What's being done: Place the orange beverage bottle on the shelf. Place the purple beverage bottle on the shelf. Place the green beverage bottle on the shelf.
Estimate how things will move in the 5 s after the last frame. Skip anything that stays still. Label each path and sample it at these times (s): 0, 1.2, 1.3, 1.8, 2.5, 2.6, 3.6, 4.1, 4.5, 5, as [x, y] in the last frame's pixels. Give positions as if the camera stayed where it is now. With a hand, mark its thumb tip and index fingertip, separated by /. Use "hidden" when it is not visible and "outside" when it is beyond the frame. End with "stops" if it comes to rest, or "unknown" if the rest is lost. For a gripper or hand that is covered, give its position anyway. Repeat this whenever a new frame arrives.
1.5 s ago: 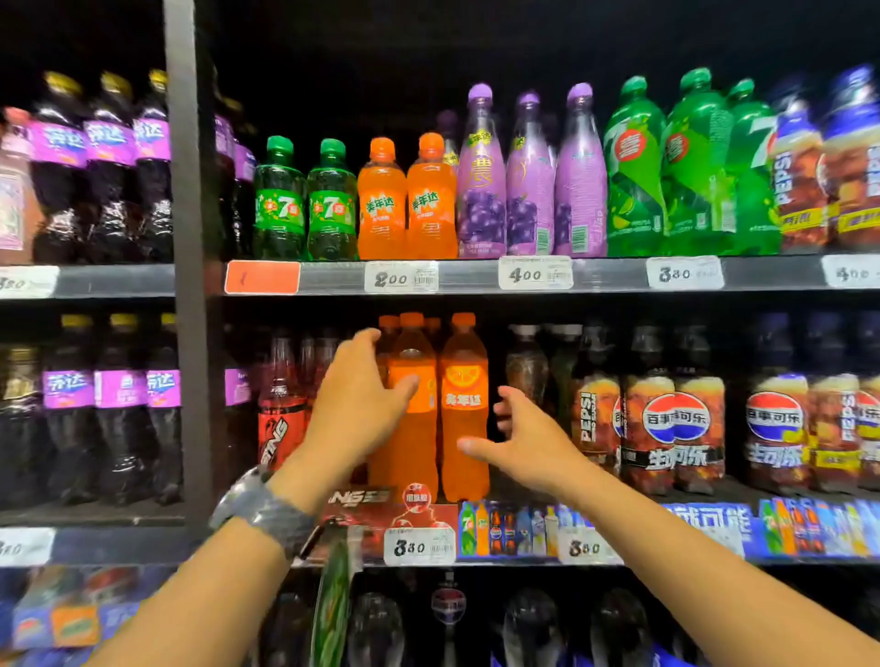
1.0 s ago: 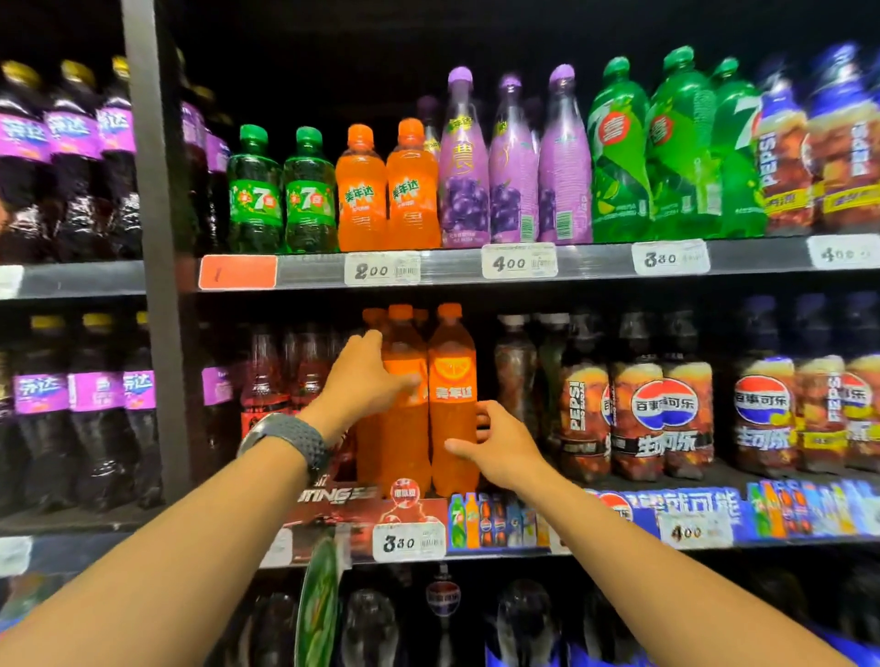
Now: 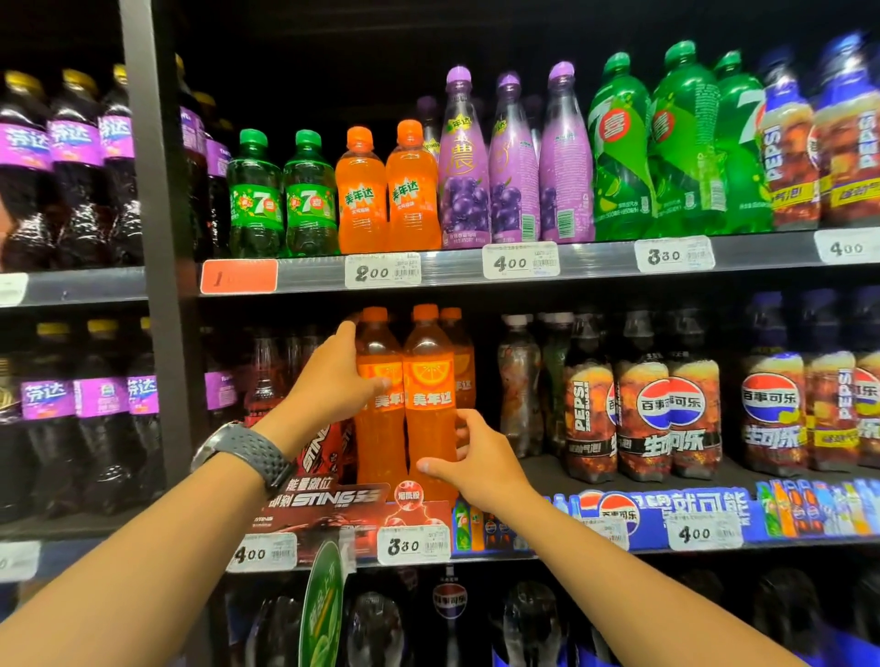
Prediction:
orange soda bottle: [430, 404] [423, 386] [423, 386] [423, 386] [423, 386] [423, 386] hidden hidden hidden hidden
purple grape drink bottle: [463, 162] [463, 162] [463, 162] [463, 162] [455, 189] [457, 188] [470, 208] stops
purple grape drink bottle: [513, 165] [513, 165] [513, 165] [513, 165] [513, 165] [518, 184] [516, 183] [516, 196] stops
purple grape drink bottle: [565, 158] [565, 158] [565, 158] [565, 158] [565, 158] [565, 158] [571, 178] [571, 176] [571, 185] [571, 185]
green 7Up bottle: [622, 151] [622, 151] [622, 151] [622, 151] [622, 151] [622, 151] [622, 151] [622, 151] [622, 151] [640, 170]
green 7Up bottle: [685, 144] [685, 144] [685, 144] [685, 144] [685, 144] [685, 144] [685, 144] [685, 144] [691, 156] [687, 163]
left hand: [393, 379]/[363, 326] [571, 365]/[566, 340] [601, 316]/[598, 297] [514, 144]/[510, 132] [476, 101]/[460, 91] [483, 99]/[459, 91] [520, 83]/[509, 74] [573, 84]/[554, 73] [602, 62]/[577, 42] [660, 89]/[612, 72]
right hand: [415, 458]/[446, 411] [622, 374]/[619, 373] [643, 328]/[638, 336] [640, 120]/[636, 118] [505, 74]/[510, 49] [494, 84]/[509, 72] [535, 84]/[554, 53] [596, 39]/[582, 42] [652, 35]/[682, 31] [663, 63]/[683, 70]

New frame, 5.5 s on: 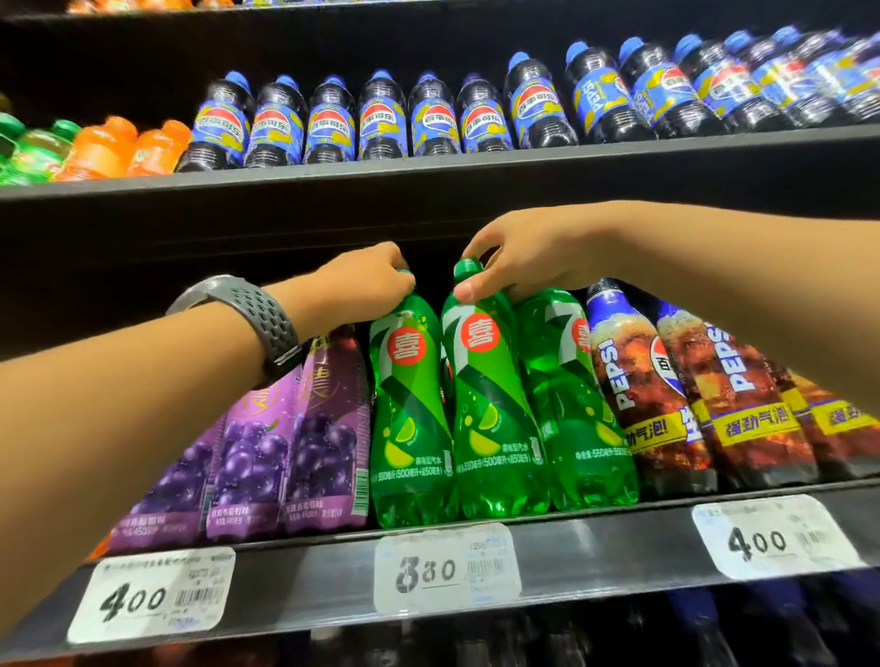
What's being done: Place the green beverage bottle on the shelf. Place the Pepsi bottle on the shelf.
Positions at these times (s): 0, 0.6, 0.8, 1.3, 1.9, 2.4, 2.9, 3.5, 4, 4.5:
green 7Up bottle: [410, 408] [406, 403] [406, 405] [440, 464] [440, 464] [440, 464] [440, 464] [440, 464] hidden hidden
green 7Up bottle: [490, 395] [482, 394] [482, 394] [486, 400] [503, 419] [503, 419] [503, 419] [503, 419] [503, 419] hidden
green 7Up bottle: [571, 396] [571, 393] [571, 392] [578, 392] [596, 416] stops
Pepsi bottle with iced cola label: [643, 389] [643, 389] [643, 389] [643, 389] [643, 389] [651, 392] [679, 377] [664, 384] [679, 407] [679, 407]
Pepsi bottle with iced cola label: [732, 389] [732, 389] [732, 389] [732, 389] [725, 373] [725, 374] [737, 370] [733, 374] [740, 383] [740, 383]
Pepsi bottle with iced cola label: [829, 413] [829, 413] [829, 413] [829, 413] [829, 413] [829, 413] [829, 413] [829, 413] [832, 366] [811, 368]
blue-label Pepsi bottle with neck tag: hidden hidden hidden hidden [871, 357] [871, 357] [871, 357] [871, 357] [869, 355] [848, 353]
left hand: [414, 275]/[408, 269] [412, 278]/[407, 273] [428, 277]/[405, 277] [525, 317]/[504, 251] [617, 280]/[592, 241] [648, 302]/[595, 274] [647, 275]/[613, 261] [627, 298]/[600, 265] [774, 250]/[707, 237] [774, 268]/[708, 247]
right hand: [454, 294]/[461, 280] [520, 280]/[542, 280] [505, 282]/[546, 273] [520, 270]/[542, 274] [649, 263]/[661, 234] [654, 278]/[651, 251] [671, 268]/[671, 269] [633, 271]/[679, 269] [780, 232]/[779, 230] [747, 253]/[756, 245]

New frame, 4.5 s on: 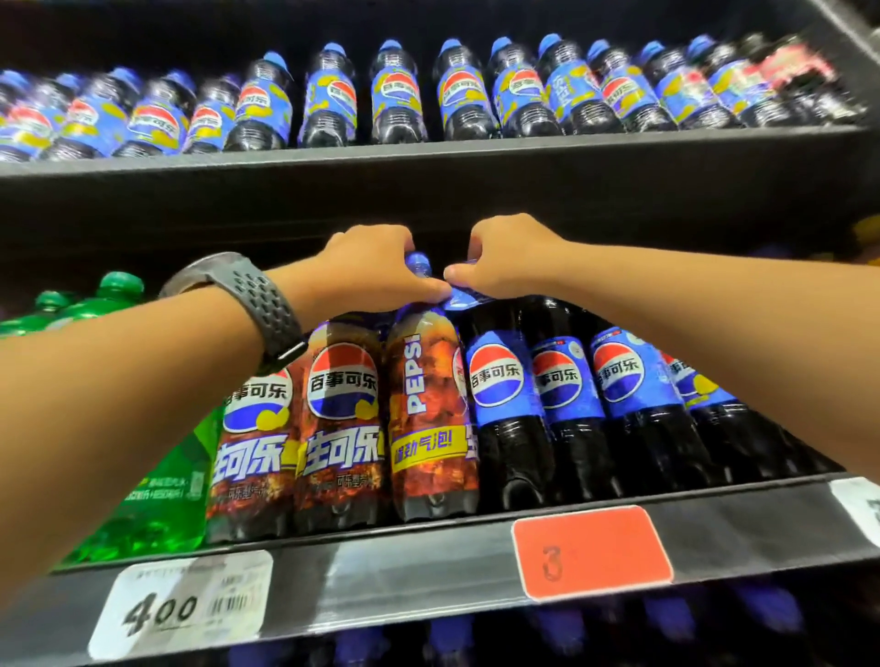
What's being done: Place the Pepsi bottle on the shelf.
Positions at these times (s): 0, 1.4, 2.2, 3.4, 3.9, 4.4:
blue-label Pepsi bottle: [562, 382] [562, 382] [559, 382] [565, 376] [573, 356] [567, 366]
blue-label Pepsi bottle: [633, 371] [633, 371] [633, 371] [641, 367] [648, 347] [641, 362]
left hand: [453, 286]/[413, 262] [439, 282]/[423, 257] [515, 243]/[498, 235] [556, 272]/[530, 281] [571, 247]/[535, 263] [566, 251]/[516, 261]
right hand: [440, 269]/[474, 260] [458, 263]/[460, 262] [528, 241]/[538, 259] [573, 261]/[598, 269] [586, 238]/[585, 250] [588, 253]/[574, 266]

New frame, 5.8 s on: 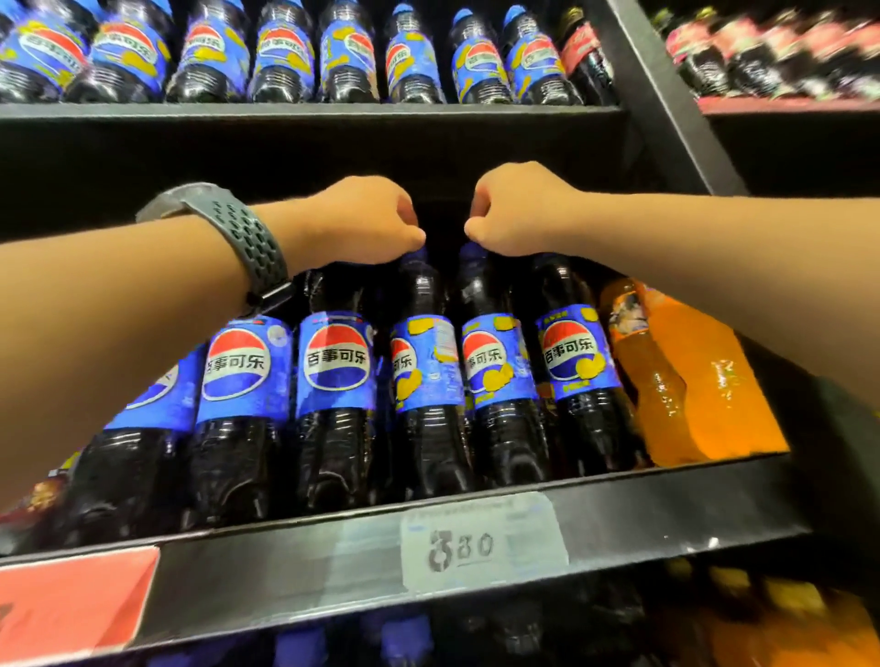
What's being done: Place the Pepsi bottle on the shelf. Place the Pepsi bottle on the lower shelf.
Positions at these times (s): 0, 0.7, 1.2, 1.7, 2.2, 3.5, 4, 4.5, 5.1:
lemon Pepsi bottle with blue label: [495, 360] [492, 358] [494, 355] [491, 350] [490, 346] [484, 347] [489, 338] [553, 422] hidden
lemon Pepsi bottle with blue label: [575, 352] [575, 352] [575, 352] [575, 352] [575, 352] [567, 335] [566, 327] [642, 415] hidden
left hand: [425, 235]/[418, 235] [435, 239]/[413, 250] [440, 239]/[409, 256] [442, 232]/[406, 248] [438, 231]/[404, 244] [495, 220]/[468, 229] [511, 249]/[489, 244] outside outside
right hand: [470, 226]/[480, 226] [445, 256]/[480, 257] [443, 246]/[471, 248] [444, 242]/[469, 244] [448, 238]/[469, 241] [521, 224]/[527, 231] [536, 222]/[558, 220] [683, 574]/[665, 527] outside

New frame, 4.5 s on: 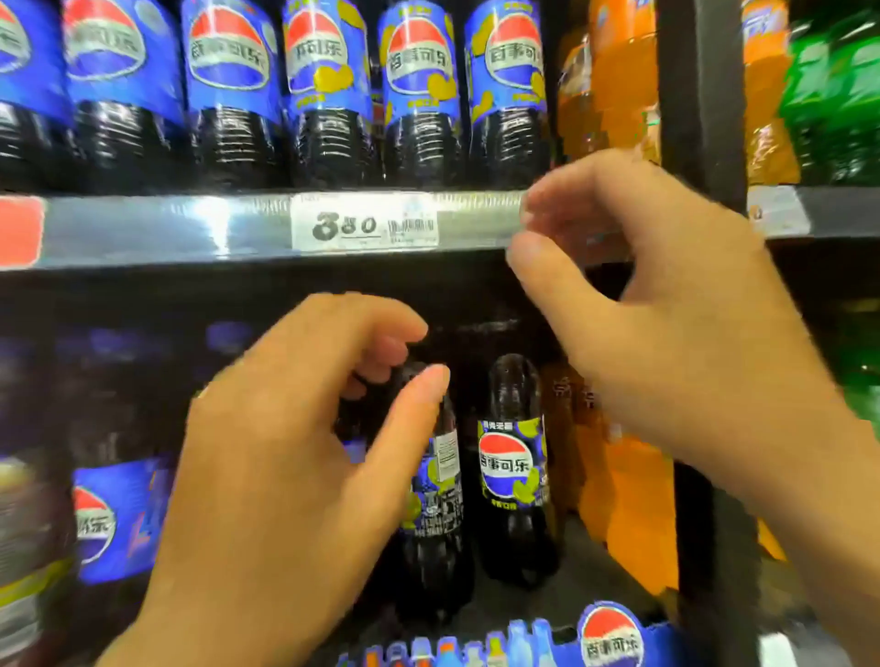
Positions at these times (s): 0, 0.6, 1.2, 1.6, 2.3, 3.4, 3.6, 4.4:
left hand: [441, 337]/[429, 296] [463, 610]/[409, 514] [510, 576]/[419, 472] [494, 575]/[424, 488] [257, 582]/[217, 510] [275, 586]/[217, 469] [264, 591]/[190, 472] [140, 576]/[56, 487]
right hand: [515, 217]/[517, 195] [476, 529]/[525, 448] [494, 542]/[572, 440] [492, 548]/[544, 448] [316, 592]/[384, 487] [308, 574]/[363, 479] [307, 579]/[358, 479] [282, 593]/[366, 490]

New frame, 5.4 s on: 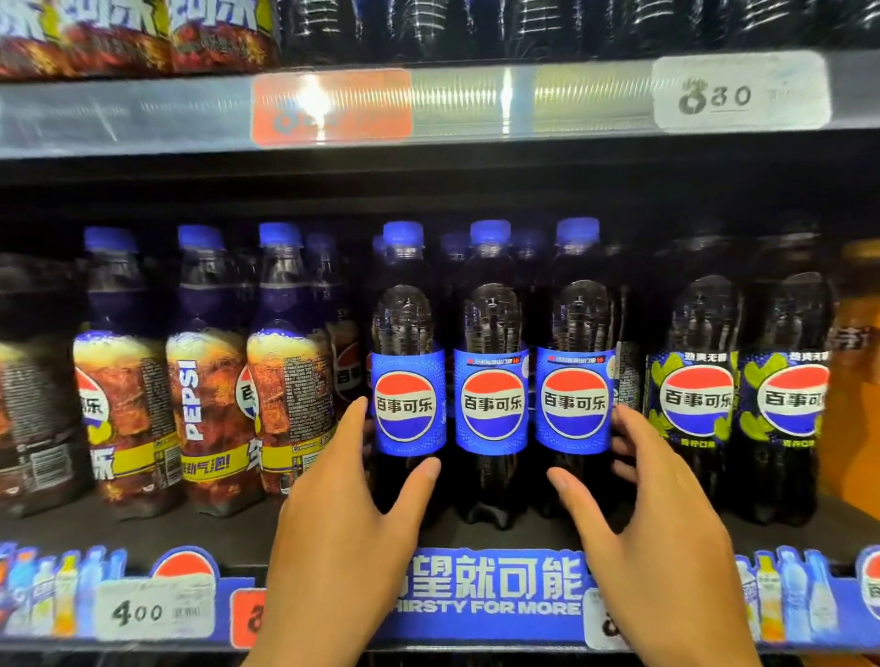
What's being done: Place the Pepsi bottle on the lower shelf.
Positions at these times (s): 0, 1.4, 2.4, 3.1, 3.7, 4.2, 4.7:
blue-label Pepsi bottle: [575, 400] [527, 405] [527, 405] [527, 405] [527, 405] hidden hidden
blue-label Pepsi bottle: [408, 403] [431, 401] stops
Pepsi bottle with iced cola label: [290, 385] [284, 382] [295, 383] [274, 383] [293, 386] [264, 387] [264, 387]
Pepsi bottle with iced cola label: [212, 388] [199, 423] [213, 385] stops
Pepsi bottle with iced cola label: [124, 389] [124, 389] [124, 389] [124, 389] [144, 389] [111, 385] [111, 385]
left hand: [443, 468]/[398, 392] [224, 292]/[157, 227] [232, 344]/[215, 203] [85, 405]/[33, 327] [164, 474]/[136, 414] [11, 462]/[8, 410] outside
right hand: [552, 479]/[606, 405] [236, 471]/[314, 387] [262, 484]/[305, 404] [249, 484]/[274, 413] [257, 491]/[306, 403] [213, 452]/[261, 383] outside/[6, 435]

